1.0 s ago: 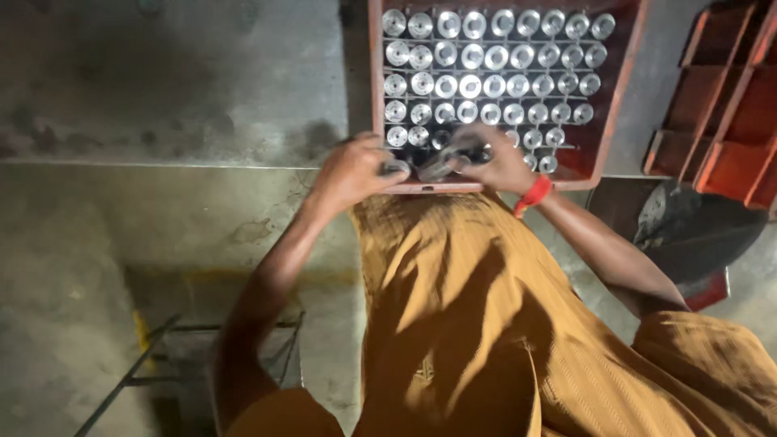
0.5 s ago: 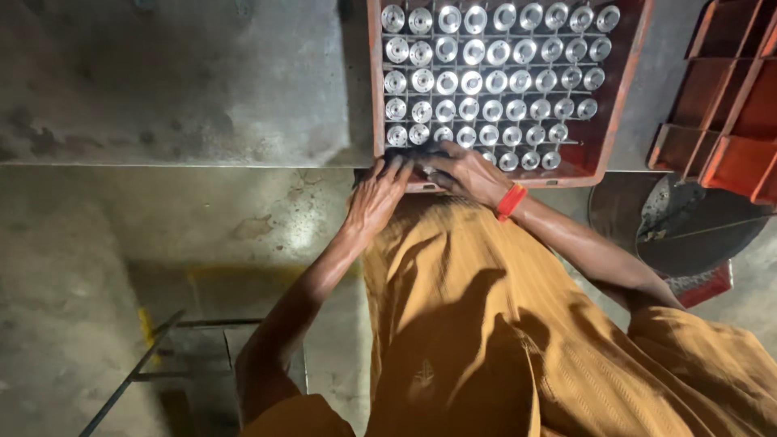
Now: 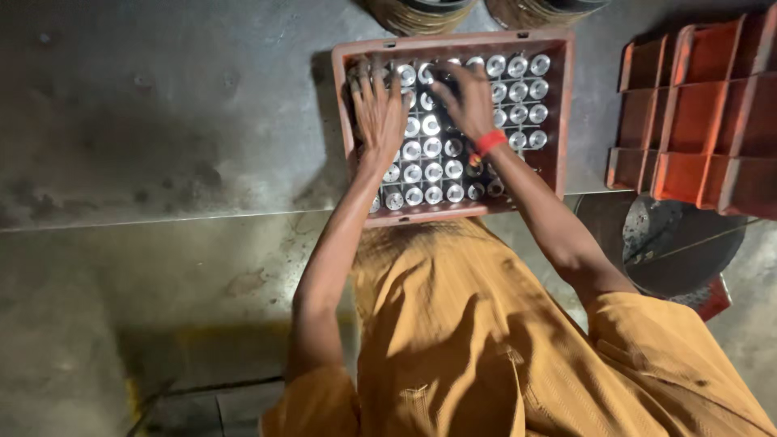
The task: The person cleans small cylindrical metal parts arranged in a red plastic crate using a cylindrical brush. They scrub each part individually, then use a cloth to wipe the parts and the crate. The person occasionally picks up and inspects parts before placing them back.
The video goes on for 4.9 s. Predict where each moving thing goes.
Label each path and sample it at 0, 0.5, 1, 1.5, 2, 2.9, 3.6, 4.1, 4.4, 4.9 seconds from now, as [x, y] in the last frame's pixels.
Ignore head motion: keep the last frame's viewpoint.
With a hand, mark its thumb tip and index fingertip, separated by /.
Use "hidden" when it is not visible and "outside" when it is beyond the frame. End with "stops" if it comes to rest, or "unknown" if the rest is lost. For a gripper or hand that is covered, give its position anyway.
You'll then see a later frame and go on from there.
cylindrical metal part: [427, 74] [479, 72] [431, 74] stops
cylindrical metal part: [429, 100] [429, 100] [429, 100] [465, 96] [430, 107] stops
cylindrical metal part: [410, 126] [410, 126] [410, 126] [410, 126] [410, 126] [407, 142] [412, 127] stops
cylindrical metal part: [431, 124] [431, 124] [431, 124] [431, 124] [431, 124] [448, 138] [433, 126] stops
cylindrical metal part: [432, 147] [432, 147] [432, 147] [432, 147] [432, 147] [432, 147] [451, 149] [437, 153] [435, 146] [435, 146]
cylindrical metal part: [433, 171] [433, 171] [433, 171] [433, 171] [433, 171] [433, 171] [433, 171] [433, 171] [433, 171] [479, 167]
left hand: [412, 91]/[396, 71] [396, 55]/[387, 48] [403, 96]/[401, 81] [399, 94]/[384, 88] [407, 125]/[407, 106] [415, 151]/[404, 127] [407, 154]/[396, 140] [410, 186]/[415, 165] [417, 187]/[405, 172] [408, 155]/[402, 139]
right hand: [428, 83]/[436, 67] [480, 56]/[472, 49] [441, 96]/[442, 83] [478, 78]/[475, 71] [447, 135]/[446, 109] [442, 141]/[452, 121] [459, 145]/[463, 135] [445, 179]/[448, 157] [436, 184]/[446, 168] [503, 135]/[476, 142]

